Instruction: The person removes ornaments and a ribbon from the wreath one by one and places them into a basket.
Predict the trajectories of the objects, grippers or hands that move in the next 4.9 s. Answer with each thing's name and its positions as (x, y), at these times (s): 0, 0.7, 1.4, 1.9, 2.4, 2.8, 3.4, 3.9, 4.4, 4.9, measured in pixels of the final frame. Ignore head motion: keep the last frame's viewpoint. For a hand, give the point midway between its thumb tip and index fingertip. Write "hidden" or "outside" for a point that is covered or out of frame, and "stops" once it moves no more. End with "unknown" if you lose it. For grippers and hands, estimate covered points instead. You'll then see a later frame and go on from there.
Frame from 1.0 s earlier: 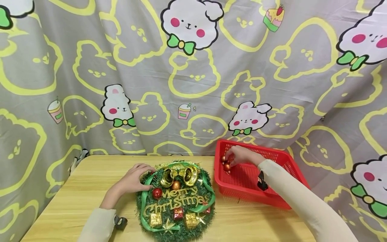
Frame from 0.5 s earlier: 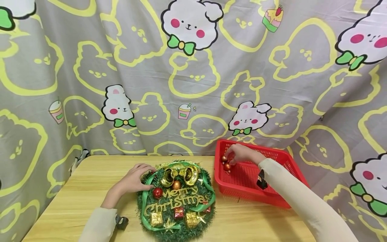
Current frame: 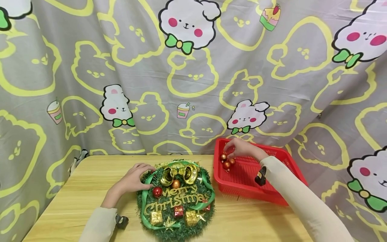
right hand: (227, 156) (215, 150) (192, 157) (170, 170) (159, 185) (156, 191) (156, 195) stops

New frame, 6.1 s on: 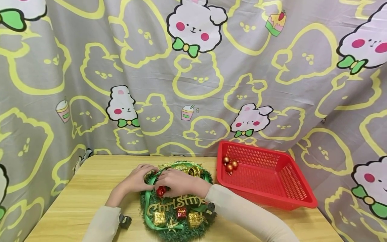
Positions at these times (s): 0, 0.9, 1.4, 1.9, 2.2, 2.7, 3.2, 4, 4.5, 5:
shiny red ball ornament: (161, 191) (169, 181) (180, 168) (196, 158) (208, 153) (224, 147) (237, 145) (245, 151) (244, 156) (243, 158)
right hand: (158, 195) (168, 183) (179, 171) (195, 160) (208, 154) (224, 148) (238, 146) (246, 152) (245, 157) (244, 160)

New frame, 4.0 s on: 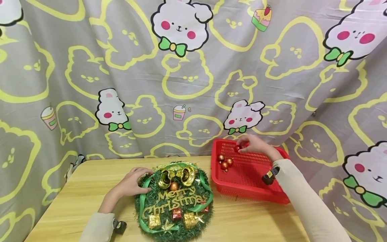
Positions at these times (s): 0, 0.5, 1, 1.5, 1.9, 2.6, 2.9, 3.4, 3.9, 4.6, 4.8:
shiny red ball ornament: (238, 149) (237, 153) (236, 155) (236, 159) (235, 161) stops
right hand: (239, 149) (238, 154) (237, 157) (237, 160) (237, 162) (238, 160) (238, 159) (238, 157) (233, 153) (218, 150) (209, 153)

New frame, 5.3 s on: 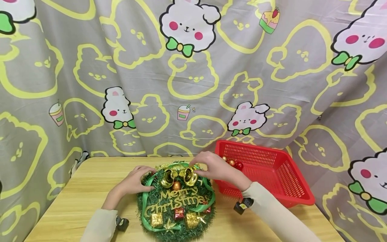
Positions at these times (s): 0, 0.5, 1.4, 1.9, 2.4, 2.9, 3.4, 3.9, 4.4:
right hand: (192, 170) (178, 185) (177, 189) stops

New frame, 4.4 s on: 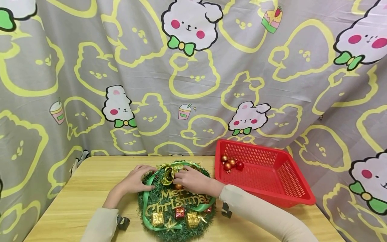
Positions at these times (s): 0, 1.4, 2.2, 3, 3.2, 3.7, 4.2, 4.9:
copper-gold ball ornament: (179, 186) (180, 183) (183, 182) (190, 173) (192, 168) (204, 157) (218, 146) (235, 141)
right hand: (177, 187) (180, 184) (182, 185) (189, 176) (192, 170) (204, 159) (219, 149) (237, 143)

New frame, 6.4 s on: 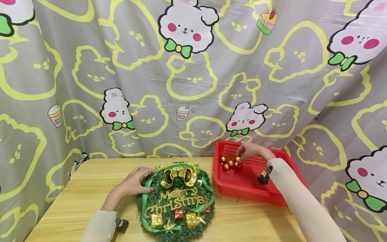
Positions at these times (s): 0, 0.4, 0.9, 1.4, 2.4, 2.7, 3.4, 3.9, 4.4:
copper-gold ball ornament: (238, 159) (236, 162) (234, 165) (233, 167) stops
right hand: (239, 161) (237, 163) (235, 167) (234, 168) (235, 170) (235, 169) (235, 167) (231, 162) (220, 153)

